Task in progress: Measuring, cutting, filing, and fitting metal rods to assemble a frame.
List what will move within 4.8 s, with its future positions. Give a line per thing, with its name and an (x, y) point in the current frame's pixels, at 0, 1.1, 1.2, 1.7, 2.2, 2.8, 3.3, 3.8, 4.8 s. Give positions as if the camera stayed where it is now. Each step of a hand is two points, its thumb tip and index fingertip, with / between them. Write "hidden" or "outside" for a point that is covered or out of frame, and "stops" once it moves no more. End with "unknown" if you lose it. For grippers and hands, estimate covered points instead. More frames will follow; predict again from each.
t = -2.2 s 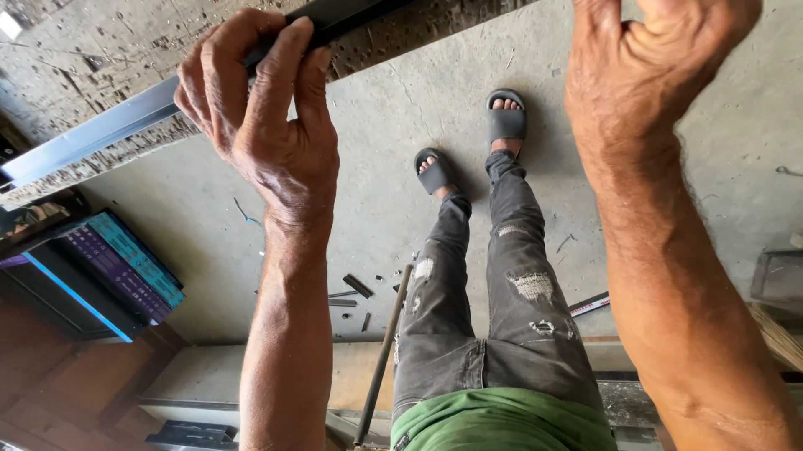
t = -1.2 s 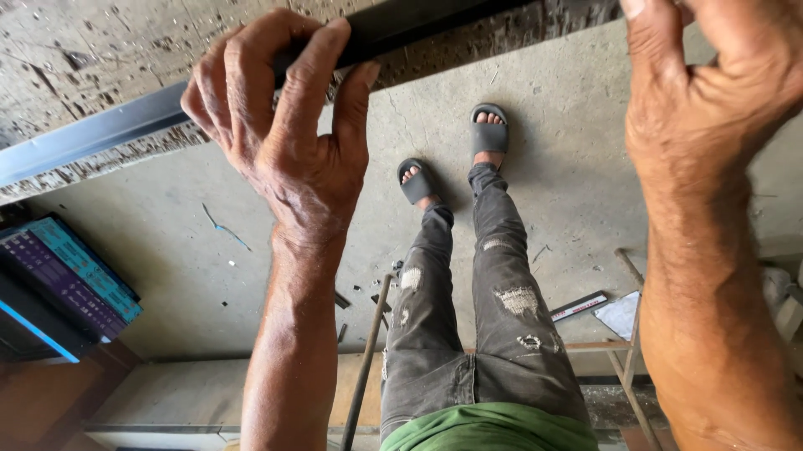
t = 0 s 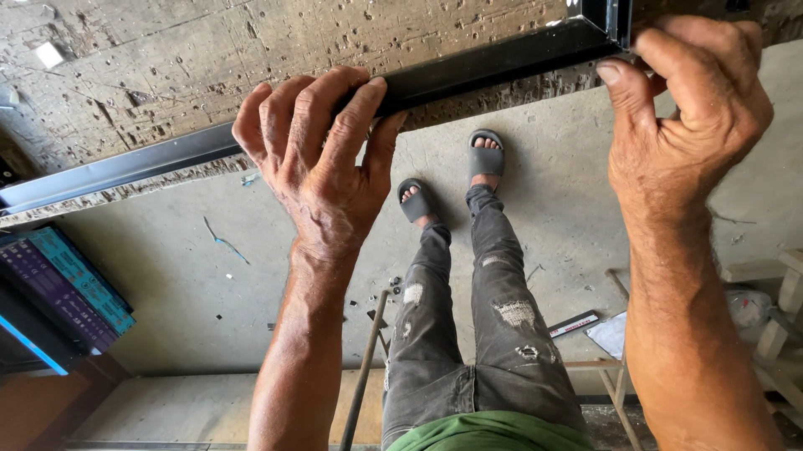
black metal frame: (351, 103) (343, 106) (343, 106) (334, 108) (333, 107) (331, 109) (327, 109) (320, 105) (268, 108)
left hand: (396, 103)/(382, 90) (393, 105)/(374, 91) (394, 104)/(374, 91) (440, 95)/(425, 83) (435, 91)/(425, 85) (431, 92)/(425, 83) (432, 94)/(424, 82) (429, 91)/(422, 84) (385, 317)/(382, 319)
right hand: (609, 46)/(632, 43) (609, 47)/(633, 42) (609, 48)/(631, 43) (618, 47)/(629, 39) (618, 44)/(628, 41) (620, 40)/(630, 39) (603, 52)/(631, 41) (614, 42)/(632, 40) (541, 295)/(543, 302)

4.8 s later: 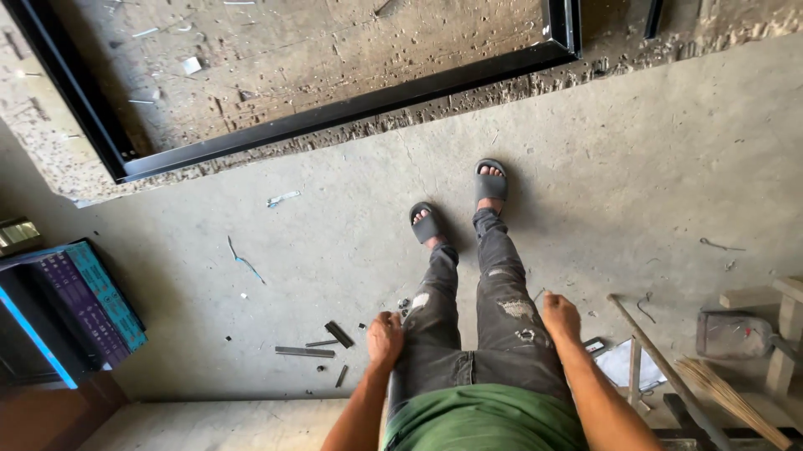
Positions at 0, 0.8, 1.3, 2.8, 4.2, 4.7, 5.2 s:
black metal frame: (333, 88) (333, 88) (333, 88) (292, 94) (294, 11) stops
left hand: (398, 311)/(394, 315) (418, 271)/(413, 269) (371, 290)/(374, 297) (129, 179)/(118, 172) (156, 205)/(140, 193) (440, 106)/(418, 65) (472, 80)/(464, 64)
right hand: (542, 291)/(545, 301) (572, 239)/(572, 236) (586, 211)/(579, 210) (200, 151)/(184, 151) (294, 190)/(307, 167) (593, 88)/(617, 68) (572, 55)/(594, 36)

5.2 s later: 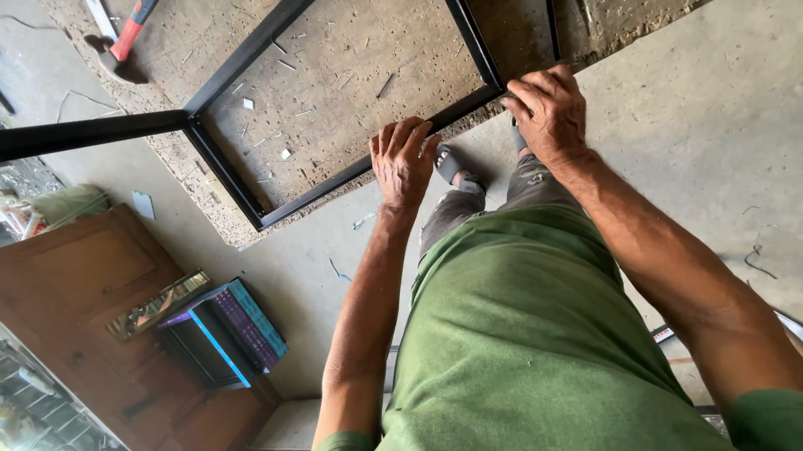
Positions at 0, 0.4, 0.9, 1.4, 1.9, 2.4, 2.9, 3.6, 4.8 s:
black metal frame: (333, 106) (334, 103) (338, 110) (335, 112) (336, 112) (336, 112) (366, 128) (366, 113) (317, 118)
left hand: (437, 133)/(428, 127) (436, 130)/(430, 128) (434, 132)/(429, 128) (435, 131)/(429, 127) (436, 131)/(430, 127) (436, 132)/(430, 128) (431, 139)/(431, 131) (392, 158)/(388, 153) (419, 210)/(411, 199)
right hand: (504, 96)/(510, 84) (506, 93)/(510, 84) (510, 93)/(514, 83) (509, 93)/(512, 84) (507, 92)/(511, 86) (506, 95)/(513, 85) (519, 96)/(524, 86) (524, 83)/(543, 79) (566, 170)/(580, 160)

